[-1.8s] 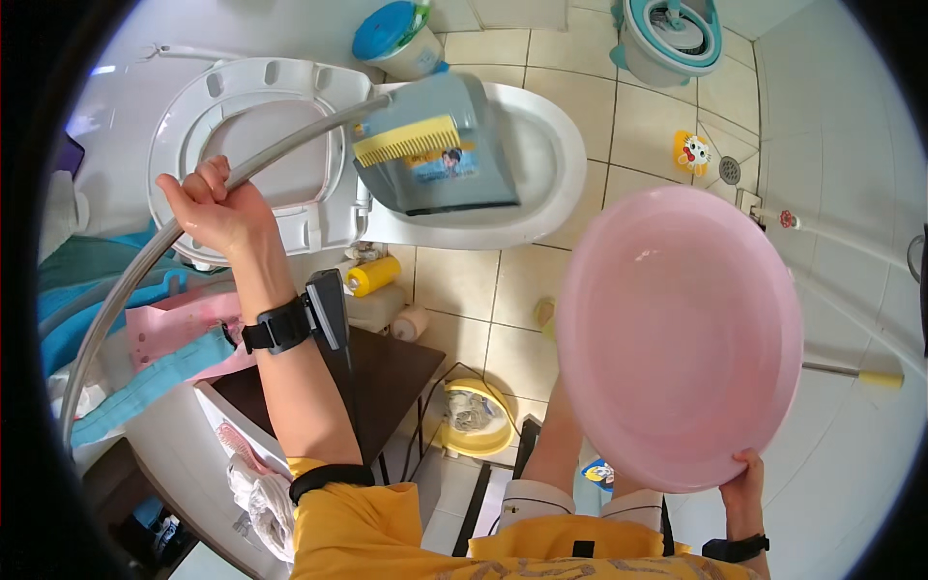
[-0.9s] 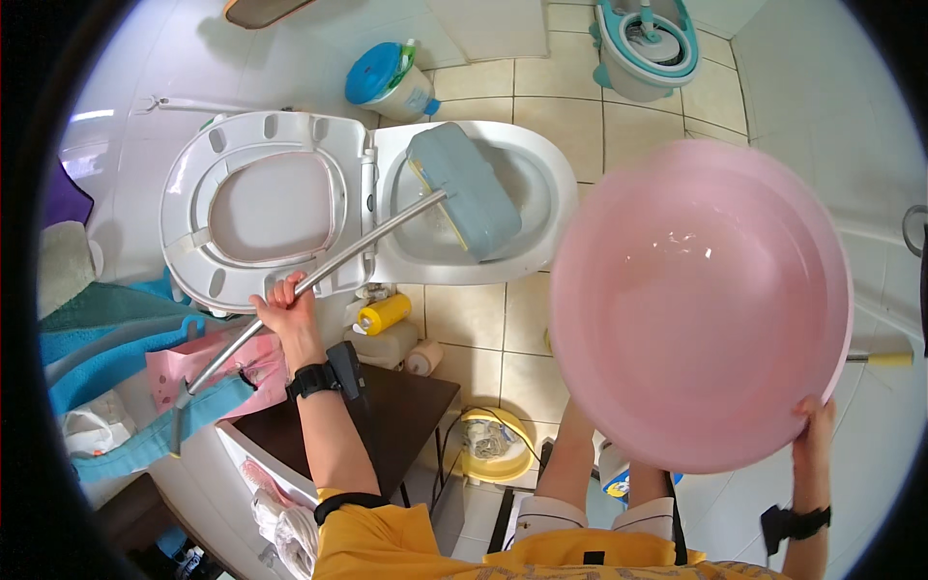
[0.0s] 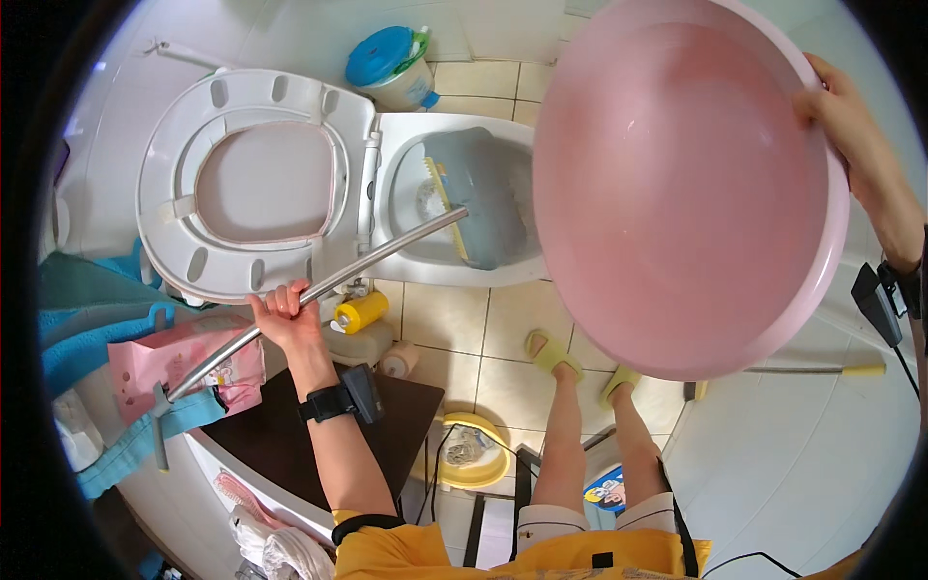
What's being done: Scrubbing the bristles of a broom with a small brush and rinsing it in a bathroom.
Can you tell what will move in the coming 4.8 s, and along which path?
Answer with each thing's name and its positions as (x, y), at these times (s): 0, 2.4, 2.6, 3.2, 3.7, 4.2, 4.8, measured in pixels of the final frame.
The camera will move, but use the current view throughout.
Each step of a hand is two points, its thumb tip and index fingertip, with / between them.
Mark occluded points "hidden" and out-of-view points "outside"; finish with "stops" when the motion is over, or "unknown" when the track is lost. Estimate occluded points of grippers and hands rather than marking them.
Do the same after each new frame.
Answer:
grey long-handled dustpan: (476, 199) (698, 280) (714, 341) (546, 418) (643, 381) (871, 323) (864, 319)
pink plastic basin: (689, 186) (783, 412) (772, 417) (635, 377) (590, 400) stops
left hand: (244, 302)/(270, 320) (398, 534)/(465, 528) (462, 557)/(511, 547) (475, 468)/(478, 497) (522, 465)/(544, 484) (803, 304)/(803, 350) (790, 332)/(786, 375)
right hand: (794, 113)/(770, 61) (822, 392)/(831, 368) (813, 395)/(824, 369) (661, 367)/(677, 348) (655, 375)/(657, 365) unknown

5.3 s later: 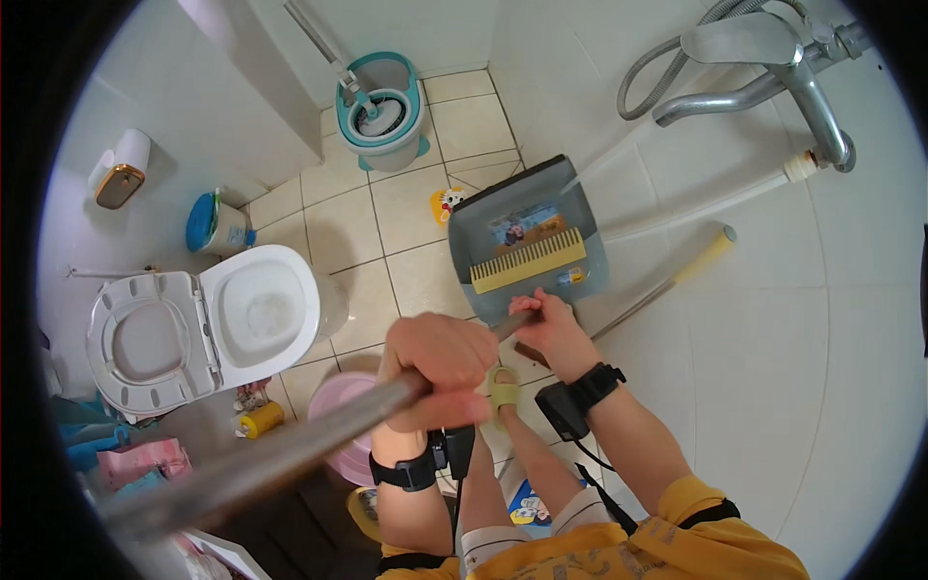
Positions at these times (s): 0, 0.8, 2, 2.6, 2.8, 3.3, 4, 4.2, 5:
grey long-handled dustpan: (526, 244) (541, 261) (491, 215) (581, 100) (539, 153) (511, 196) (506, 237) (513, 209) (517, 202)
left hand: (473, 407)/(420, 391) (506, 437)/(437, 408) (275, 268)/(332, 324) (613, 32)/(599, 82) (684, 65)/(658, 97) (617, 69)/(613, 73) (625, 146)/(604, 126) (637, 158)/(632, 116) (705, 48)/(696, 61)
right hand: (535, 283)/(526, 289) (499, 291)/(505, 301) (580, 162)/(574, 161) (557, 152)/(562, 126) (577, 137)/(577, 115) (568, 117)/(557, 99) (592, 162)/(583, 152) (622, 150)/(605, 144) (600, 134)/(604, 119)

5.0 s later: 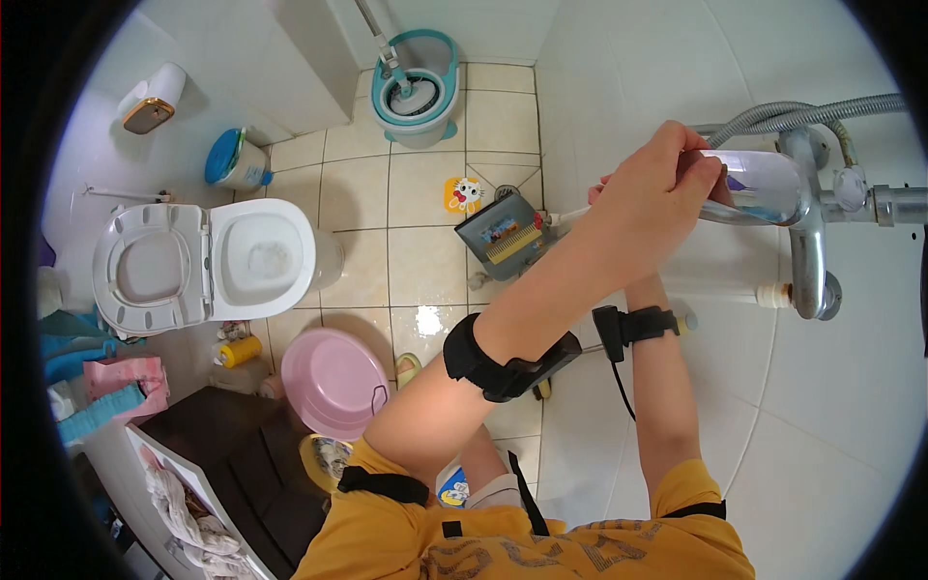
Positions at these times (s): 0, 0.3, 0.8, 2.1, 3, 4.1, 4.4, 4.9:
grey long-handled dustpan: (503, 235) (480, 237) (486, 223) (455, 287) (396, 276) (349, 299) (335, 312) (266, 348)
chrome faucet lever: (747, 184) (735, 170) (735, 170) (735, 170) hidden hidden hidden hidden
left hand: (711, 161)/(702, 164) (559, 184)/(561, 180) (578, 236)/(600, 240) (530, 370)/(530, 380) (406, 467)/(414, 453) (384, 480)/(387, 463) (382, 490)/(382, 474) (302, 461)/(303, 452)
right hand: (598, 191)/(609, 175) (592, 188)/(603, 176) (608, 235)/(614, 222) (556, 257)/(575, 228) (396, 410)/(399, 406) (359, 439)/(364, 435) (355, 450)/(362, 448) (291, 447)/(293, 440)

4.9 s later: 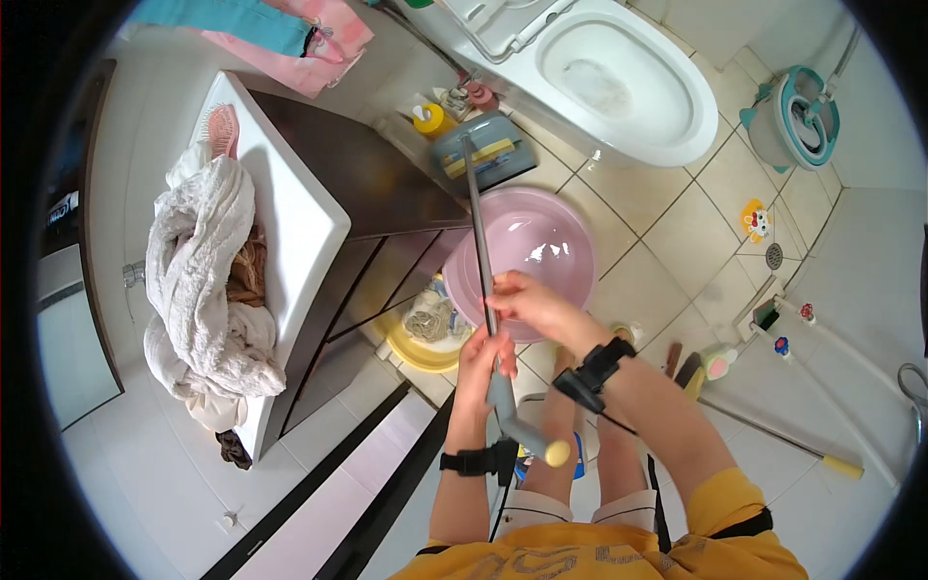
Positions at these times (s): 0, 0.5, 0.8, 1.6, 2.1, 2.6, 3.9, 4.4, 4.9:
grey long-handled dustpan: (483, 154) (511, 146) (505, 147) (515, 151) stops
yellow broom with metal handle: (692, 377) (692, 377) (692, 377) (692, 377) (699, 394) (751, 308) (693, 216) (698, 218) (708, 227)
small wooden scrub brush: (673, 358) (673, 358) (673, 358) (673, 358) (673, 358) (673, 358) (670, 351) (669, 337) (674, 333)
pink toothbrush: hidden hidden hidden (701, 330) (701, 330) (701, 330) (701, 330) (699, 327) (715, 313)
left hand: (507, 334)/(512, 321) (486, 152)/(498, 151) (423, 102)/(441, 100) (542, 251)/(540, 226) (590, 375)/(592, 357) (743, 344)/(737, 297) (545, 276)/(547, 286) (605, 247)/(608, 226) (620, 256)/(615, 246)
right hand: (488, 298)/(487, 288) (611, 330)/(604, 321) (635, 348)/(628, 338) (703, 402)/(719, 406) (777, 419)/(769, 421) (728, 300)/(732, 293) (669, 364)/(676, 357) (690, 327)/(702, 327) (680, 348)/(683, 340)

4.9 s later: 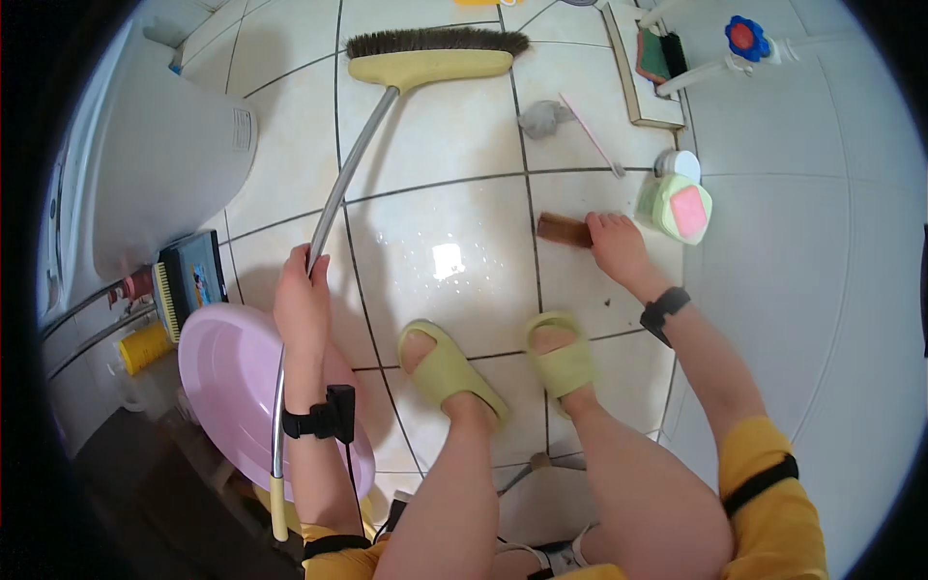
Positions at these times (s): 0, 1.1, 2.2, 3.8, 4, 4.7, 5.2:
yellow broom with metal handle: (432, 61) (421, 153) (429, 144) (459, 151) (459, 152) (457, 157) (456, 162)
small wooden scrub brush: (570, 231) (519, 262) (422, 187) (405, 189) (407, 179) (377, 182) (443, 168)
left hand: (323, 267)/(311, 260) (321, 385)/(308, 371) (368, 368)/(354, 342) (397, 378)/(391, 363) (408, 374)/(401, 374) (406, 374)/(400, 388) (403, 377)/(395, 393)
right hand: (602, 239)/(593, 225) (548, 293)/(560, 266) (452, 213)/(433, 180) (428, 219)/(413, 195) (420, 210)/(410, 180) (417, 208)/(401, 182) (461, 206)/(453, 173)

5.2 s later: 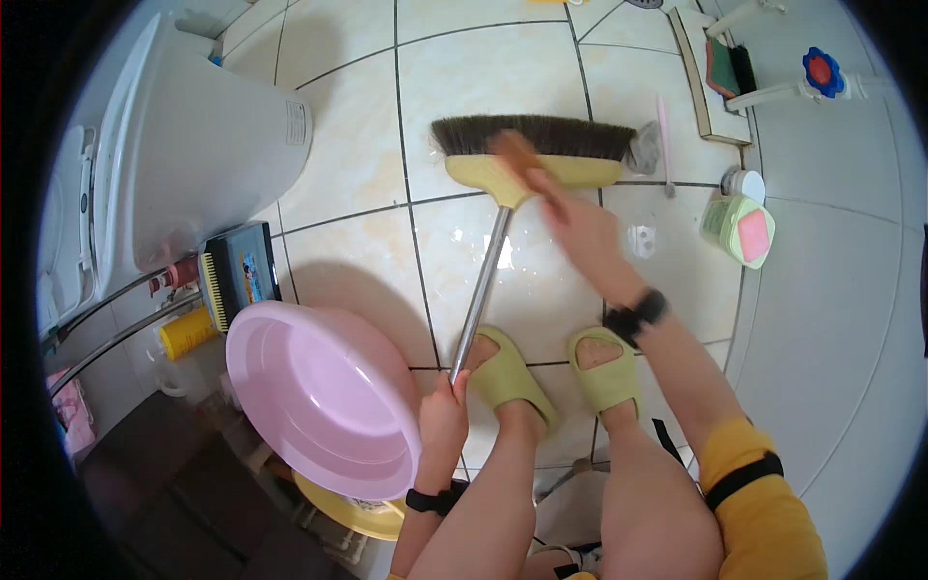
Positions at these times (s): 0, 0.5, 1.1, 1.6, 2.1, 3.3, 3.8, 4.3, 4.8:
yellow broom with metal handle: (534, 158) (536, 164) (540, 165) (543, 161) (532, 162) (527, 134) (580, 180) (577, 183) (563, 191)
small wooden scrub brush: (525, 167) (568, 175) (624, 188) (534, 185) (587, 194) (560, 159) (549, 142) (517, 149) (526, 186)
left hand: (469, 375)/(458, 388) (470, 377)/(457, 391) (473, 376)/(463, 389) (470, 374)/(457, 392) (464, 372)/(450, 393) (403, 358)/(385, 371) (287, 362)/(224, 344) (267, 140)/(268, 115) (257, 236)/(290, 165)
right hand: (544, 208)/(537, 174) (574, 218)/(571, 185) (614, 237)/(617, 205) (563, 239)/(567, 202) (600, 231)/(616, 201) (555, 213)/(554, 176) (564, 204)/(563, 155) (522, 206)/(527, 164) (557, 232)/(559, 190)

